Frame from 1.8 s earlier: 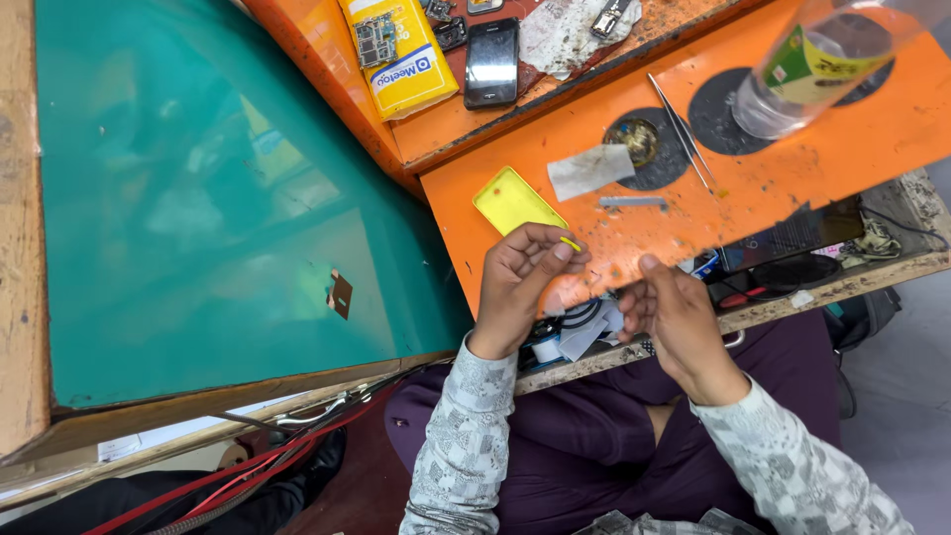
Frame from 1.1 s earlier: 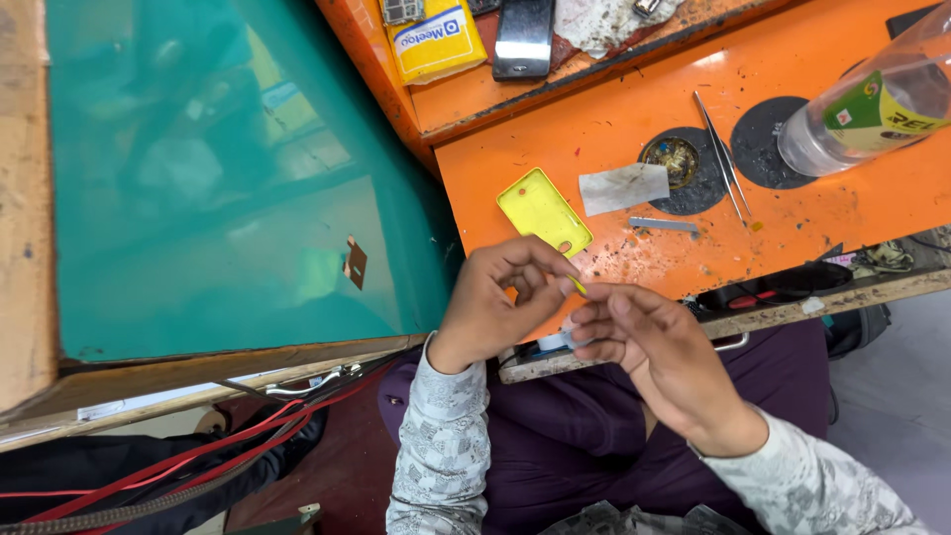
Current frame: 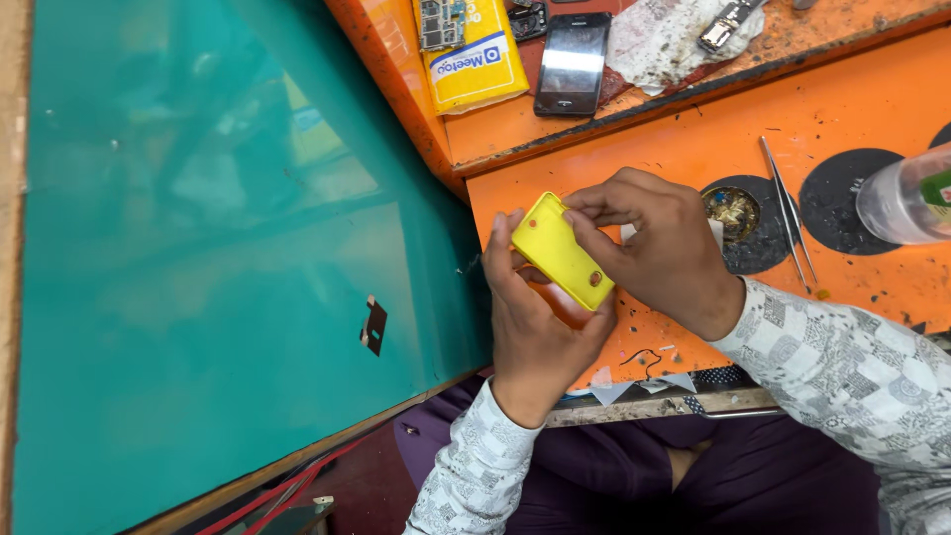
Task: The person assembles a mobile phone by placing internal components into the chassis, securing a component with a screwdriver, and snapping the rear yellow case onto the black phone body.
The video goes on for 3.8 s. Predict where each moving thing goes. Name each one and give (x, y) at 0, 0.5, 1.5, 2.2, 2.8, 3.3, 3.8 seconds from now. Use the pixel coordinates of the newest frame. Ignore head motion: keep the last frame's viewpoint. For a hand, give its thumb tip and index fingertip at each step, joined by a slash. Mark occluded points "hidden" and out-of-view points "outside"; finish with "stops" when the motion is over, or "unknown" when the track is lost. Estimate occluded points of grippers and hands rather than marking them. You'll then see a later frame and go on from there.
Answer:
yellow phone back cover: (563, 251) (578, 258) (583, 255) (585, 256) (591, 249) (592, 253) (596, 257)
small yellow side button: hidden hidden hidden hidden hidden (681, 129) (744, 431)
left hand: (613, 292)/(499, 218) (626, 296)/(534, 246) (626, 297)/(536, 236) (627, 296)/(535, 214) (636, 289)/(530, 209) (638, 295)/(535, 208) (636, 301)/(539, 210)
right hand: (573, 218)/(571, 203) (578, 217)/(579, 192) (597, 214)/(575, 204) (593, 217)/(598, 203) (704, 45)/(706, 39) (720, 125)/(722, 171) (733, 413)/(732, 431)

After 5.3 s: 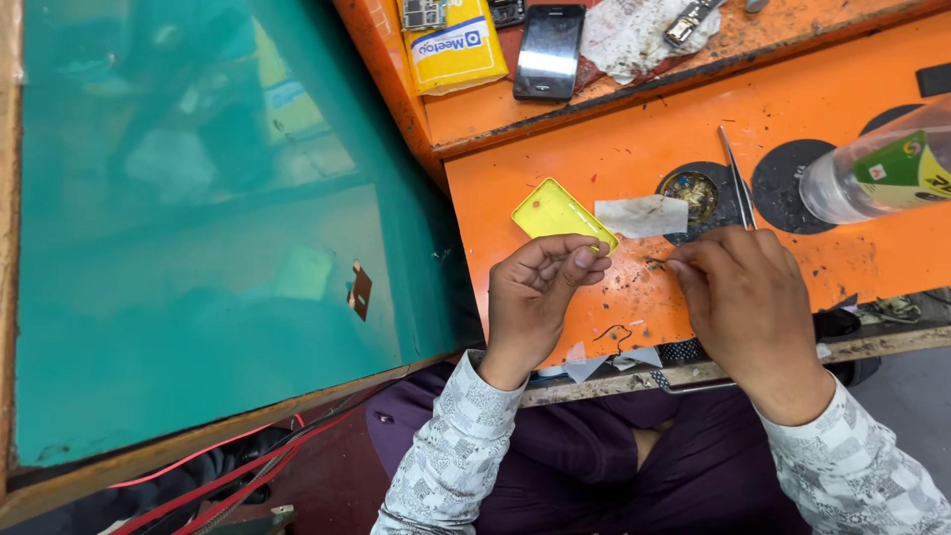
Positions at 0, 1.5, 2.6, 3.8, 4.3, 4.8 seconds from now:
small yellow side button: (596, 248) (603, 256) (604, 258) (602, 258) (599, 258) (596, 270)
thin grey metal blade: (660, 263) hidden hidden hidden (666, 339) (691, 306)
left hand: (585, 257)/(594, 245) (593, 266)/(595, 253) (596, 267)/(599, 256) (592, 266)/(599, 256) (591, 263)/(595, 259) (584, 272)/(586, 270)
right hand: (677, 267)/(685, 258) (610, 259)/(613, 253) (618, 261)/(621, 251) (660, 310)/(656, 300) (664, 346)/(674, 336) (682, 340)/(680, 311)

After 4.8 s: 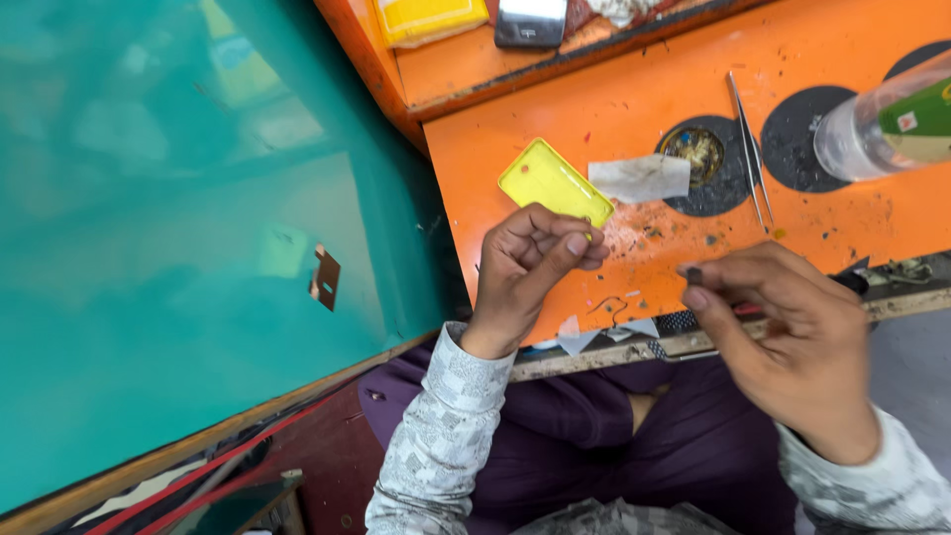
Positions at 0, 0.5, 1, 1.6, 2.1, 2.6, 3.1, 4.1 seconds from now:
small yellow side button: (588, 236) (589, 238) (589, 247) (592, 258) (598, 260) (605, 259) (617, 264) hidden
thin grey metal blade: (692, 275) (631, 240) (611, 250) (598, 256) (605, 261) (617, 258) (637, 254) hidden
left hand: (576, 240)/(578, 237) (578, 244)/(591, 228) (574, 253)/(585, 236) (581, 262)/(593, 241) (586, 265)/(595, 234) (595, 266)/(587, 231) (603, 277)/(590, 254) (616, 293)/(615, 280)
right hand: (682, 311)/(680, 280) (631, 258)/(630, 229) (620, 267)/(626, 241) (612, 271)/(610, 247) (618, 277)/(621, 255) (630, 276)/(637, 254) (637, 272)/(649, 253) (640, 297)/(650, 283)

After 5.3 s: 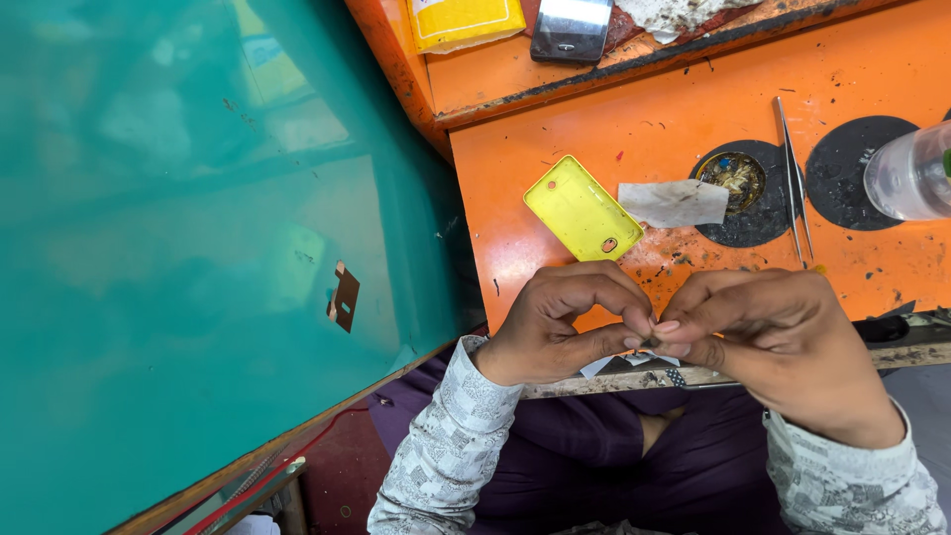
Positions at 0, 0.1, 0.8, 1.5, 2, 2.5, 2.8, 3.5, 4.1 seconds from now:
yellow phone back cover: (582, 210) (582, 210) (582, 210) (582, 210) (582, 210) (591, 223) (595, 218) (604, 225) (603, 224)
small yellow side button: (645, 340) (643, 340) (661, 309) hidden hidden hidden hidden hidden hidden
thin grey metal blade: (655, 339) (656, 337) (677, 339) (709, 305) (732, 280) stops
left hand: (641, 343)/(639, 331) (640, 339)/(635, 333) (646, 313)/(652, 297) (634, 287)/(638, 277) (643, 275)/(655, 237) (639, 272)/(518, 160) (637, 266)/(537, 178) (658, 274)/(568, 242) (651, 274)/(549, 216)
right hand: (681, 354)/(669, 334) (681, 348)/(671, 329) (705, 349)/(697, 329) (655, 313)/(665, 290) (673, 249)/(686, 240) (624, 201)/(629, 191) (631, 189)/(637, 177) (633, 196)/(628, 177) (638, 199)/(629, 178)

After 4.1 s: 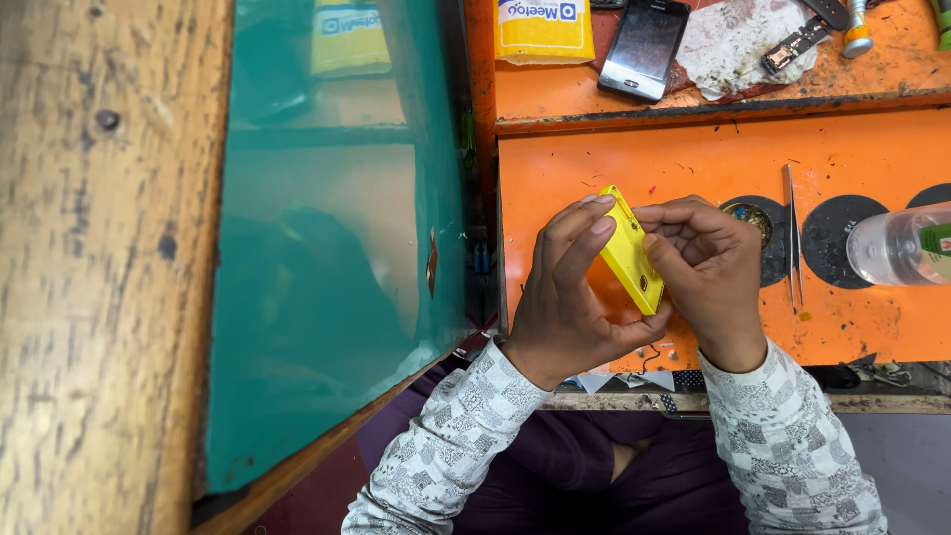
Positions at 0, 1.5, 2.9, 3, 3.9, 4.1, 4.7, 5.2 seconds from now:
yellow phone back cover: (630, 250) (614, 243) (599, 257) (588, 228) stops
black phone body: (643, 48) (643, 48) (732, 168) (734, 201) (577, 244) (578, 251) (605, 270) (630, 301)
gold phone battery: hidden hidden (631, 213) (631, 213) (631, 213) (645, 211) (736, 268) (671, 299)
left hand: (665, 300)/(609, 227) (658, 295)/(583, 181) (638, 321)/(563, 179) (627, 284)/(546, 162) (540, 216)/(612, 209) (495, 220)/(618, 219) (560, 232)/(640, 249) (577, 242)/(665, 285)
right hand: (648, 237)/(642, 217) (644, 92)/(699, 62) (779, 202)/(719, 165) (786, 237)/(716, 204) (666, 247)/(648, 168) (646, 248)/(626, 164) (757, 298)/(780, 310) (704, 319)/(737, 275)

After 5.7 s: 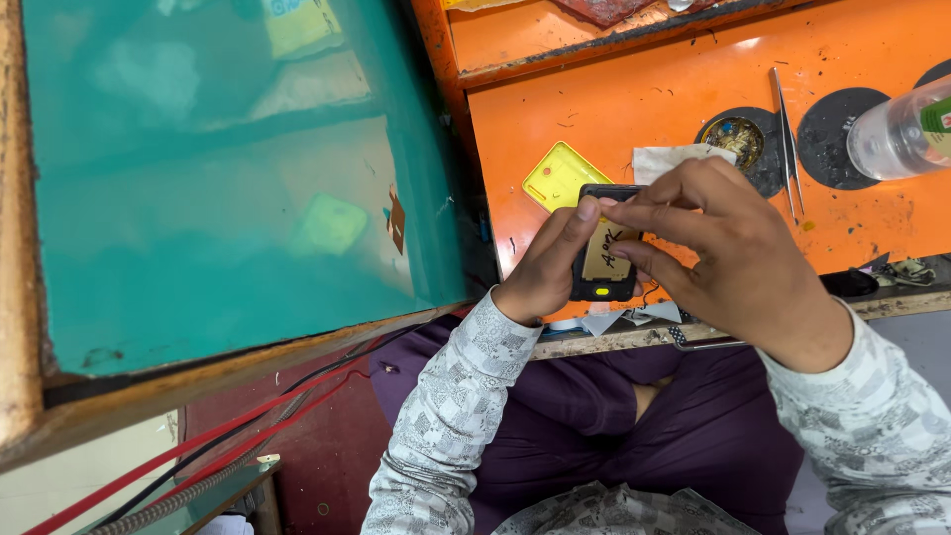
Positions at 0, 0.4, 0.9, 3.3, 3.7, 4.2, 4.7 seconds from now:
black phone body: (609, 242) (593, 226) (542, 200) (567, 202) (582, 204) (574, 208) (569, 201)
gold phone battery: (611, 245) (591, 230) (540, 204) (571, 204) (587, 205) (573, 208) (567, 204)
green screwdriver: hidden hidden hidden hidden outside (683, 195) (766, 183)
left hand: (579, 201)/(643, 226) (575, 198)/(628, 203) (508, 174)/(586, 160) (561, 173)/(607, 158) (585, 181)/(564, 134) (606, 207)/(605, 179) (589, 186)/(590, 181)
right hand: (624, 254)/(613, 212) (642, 290)/(634, 260) (709, 334)/(728, 332) outside outside (632, 183)/(653, 130) (704, 167)/(723, 97)

